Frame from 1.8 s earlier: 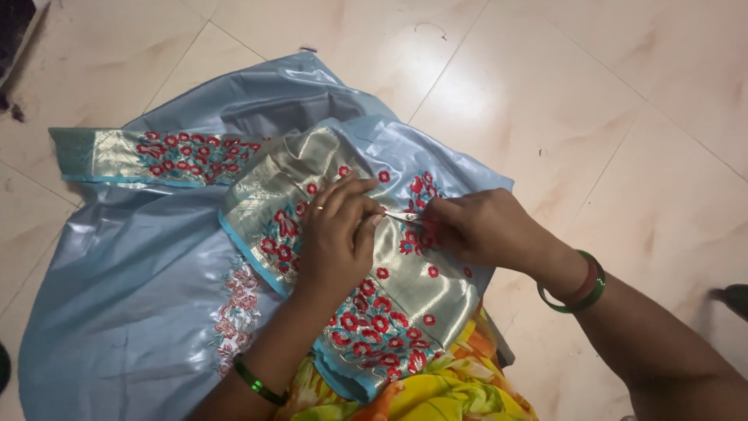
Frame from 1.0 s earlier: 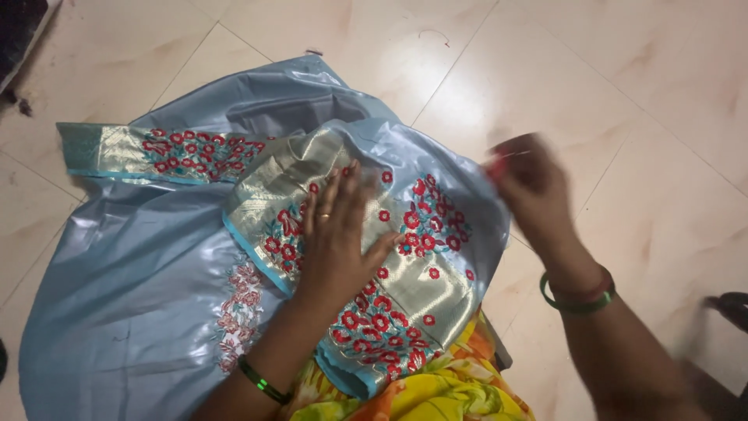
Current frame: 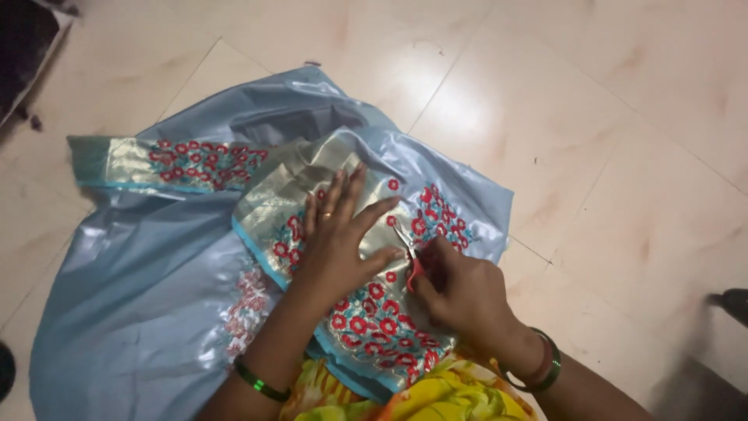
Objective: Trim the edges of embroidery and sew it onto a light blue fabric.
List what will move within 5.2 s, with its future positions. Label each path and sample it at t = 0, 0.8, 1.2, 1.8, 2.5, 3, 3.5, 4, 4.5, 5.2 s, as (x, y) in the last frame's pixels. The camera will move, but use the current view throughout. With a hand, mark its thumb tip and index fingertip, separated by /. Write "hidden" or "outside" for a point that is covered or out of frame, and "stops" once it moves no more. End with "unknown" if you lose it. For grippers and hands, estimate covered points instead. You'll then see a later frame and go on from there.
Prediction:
light blue embroidered fabric: (302, 242) (298, 240) (297, 239) (297, 241) (300, 239) (297, 231) (289, 237) (279, 237) (285, 244) (295, 227)
small red-handled scissors: (413, 257) (464, 238) (446, 259) (446, 237) (465, 205) (594, 132) (602, 141) (520, 114) (536, 187) (569, 270)
left hand: (396, 254)/(394, 198) (399, 255)/(394, 197) (399, 255)/(382, 184) (397, 256)/(382, 182) (409, 266)/(348, 173) (398, 280)/(330, 185) (235, 263)/(215, 252) (299, 290)/(289, 292) (279, 248)/(278, 258) (253, 275)/(251, 271)
right hand: (416, 277)/(426, 261) (469, 238)/(475, 226) (452, 258)/(461, 241) (447, 247)/(451, 232) (444, 190)/(433, 180) (588, 130)/(568, 115) (598, 133)/(579, 121) (499, 119)/(520, 93) (520, 193)/(544, 186) (511, 208)/(516, 201)

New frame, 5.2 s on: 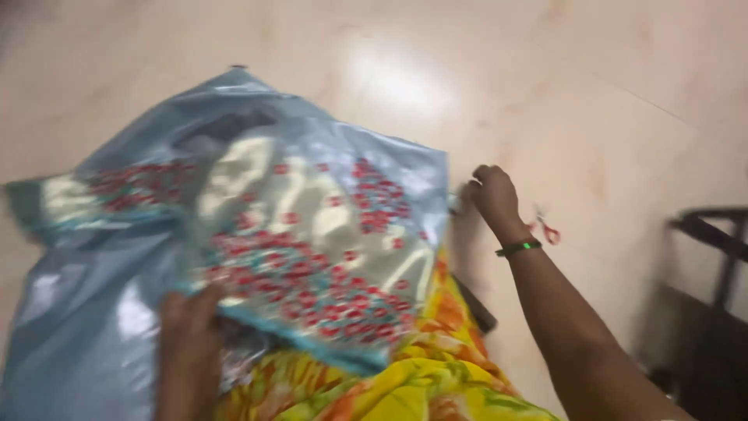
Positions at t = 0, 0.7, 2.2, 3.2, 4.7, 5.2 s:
light blue embroidered fabric: (251, 240) (242, 266) (203, 282) (199, 285) (185, 275) (189, 271)
long thin metal needle: hidden (471, 139) (353, 269) (356, 287) (346, 299) (348, 298)
left hand: (214, 295)/(214, 291) (236, 282)/(262, 242) (279, 257)/(272, 207) (273, 281)/(275, 232) (286, 292)/(267, 249) (290, 289)/(275, 250)
right hand: (472, 183)/(476, 175) (463, 162)/(459, 157) (374, 274)/(366, 270) (384, 301)/(379, 296) (368, 317)/(373, 315) (370, 316)/(372, 315)

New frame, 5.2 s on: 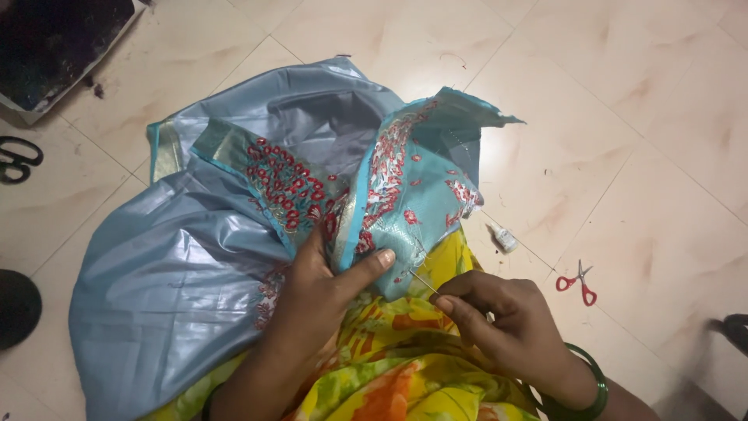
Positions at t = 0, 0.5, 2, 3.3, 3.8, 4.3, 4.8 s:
light blue embroidered fabric: (302, 215) (302, 216) (305, 222) (298, 223) (297, 223) (301, 227) (343, 186)
long thin metal needle: (424, 283) (430, 290) (432, 284) (430, 304) (429, 306) (517, 246) (563, 214)
left hand: (385, 257)/(374, 219) (410, 278)/(393, 224) (375, 269)/(368, 228) (390, 268)/(374, 220) (394, 275)/(382, 236) (388, 267)/(374, 230) (342, 44)/(333, 31)
right hand: (445, 304)/(442, 305) (452, 297)/(442, 304) (458, 307)/(456, 303) (458, 319)/(455, 324) (456, 321)/(453, 326) (565, 314)/(551, 324) (566, 227)/(567, 217)

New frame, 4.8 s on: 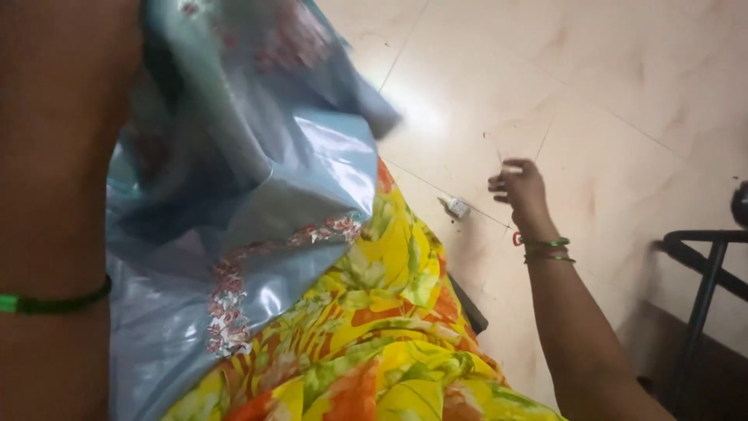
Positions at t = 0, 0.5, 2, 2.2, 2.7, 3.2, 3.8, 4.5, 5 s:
light blue embroidered fabric: (240, 175) (212, 211) (206, 220) (202, 228) (201, 240) (198, 239) (202, 239) (206, 237) (199, 238)
long thin metal needle: (500, 160) hidden (447, 216) stops
left hand: (184, 11)/outside (316, 290)/(336, 260) (297, 241)/(287, 221) (315, 252)/(291, 215) (304, 248)/(281, 225) (295, 245)/(254, 213) (296, 248)/(267, 232) (301, 250)/(278, 232) (286, 243)/(262, 219)
right hand: (505, 172)/(505, 162) (490, 193)/(496, 183) (352, 224)/(343, 201) (339, 244)/(326, 226) (318, 245)/(304, 231) (329, 229)/(322, 214) (339, 197)/(338, 188) (330, 218)/(329, 212) (307, 266)/(303, 254)

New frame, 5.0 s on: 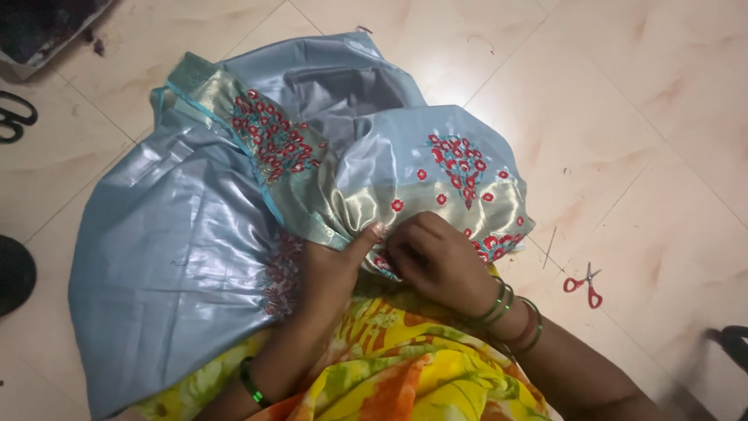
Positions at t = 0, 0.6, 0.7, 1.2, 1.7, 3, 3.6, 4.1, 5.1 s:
light blue embroidered fabric: (306, 201) (305, 198) (305, 198) (304, 197) (305, 202) (302, 204) (296, 206) stops
left hand: (379, 228)/(360, 200) (367, 226)/(341, 192) (367, 225)/(345, 192) (372, 230)/(354, 202) (382, 236)/(365, 217) (346, 238)/(342, 203) (345, 242)/(348, 206) (344, 234)/(338, 205) (370, 253)/(363, 230)
right hand: (396, 255)/(397, 243) (393, 253)/(390, 241) (392, 252)/(386, 233) (397, 237)/(395, 224) (402, 228)/(403, 218) (401, 241)/(401, 214) (414, 235)/(417, 219) (440, 238)/(436, 223) (417, 231)/(417, 215)

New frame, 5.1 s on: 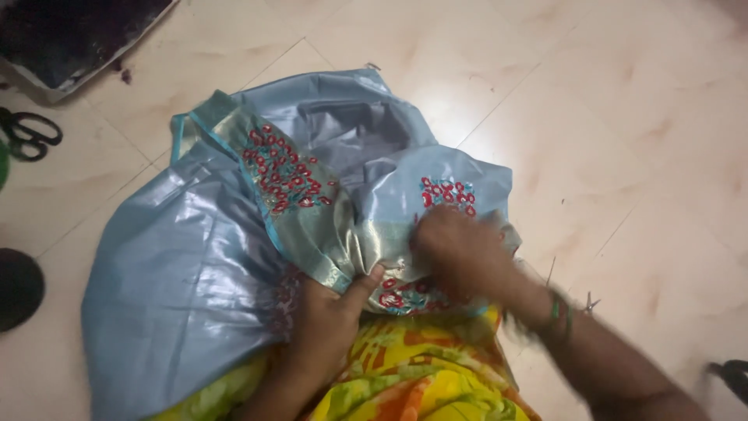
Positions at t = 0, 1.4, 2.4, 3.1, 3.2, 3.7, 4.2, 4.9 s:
light blue embroidered fabric: (304, 230) (308, 218) (309, 229) (310, 217) (331, 206) (411, 193) (295, 266) (184, 304)
small red-handled scissors: (588, 306) (588, 306) (588, 306) (588, 306) (588, 306) (632, 316) (587, 314) (470, 308)
left hand: (378, 274)/(371, 251) (354, 275)/(359, 250) (357, 264)/(356, 237) (339, 260)/(349, 250) (337, 251)/(351, 231) (325, 203)/(333, 175) (247, 234)/(261, 190) (76, 281)/(68, 225)
right hand: (423, 253)/(422, 237) (464, 216)/(457, 197) (420, 265)/(411, 250) (574, 217)/(578, 214) (589, 265)/(597, 265) (591, 312)/(607, 318) (550, 312)/(553, 308) (484, 284)/(479, 277)

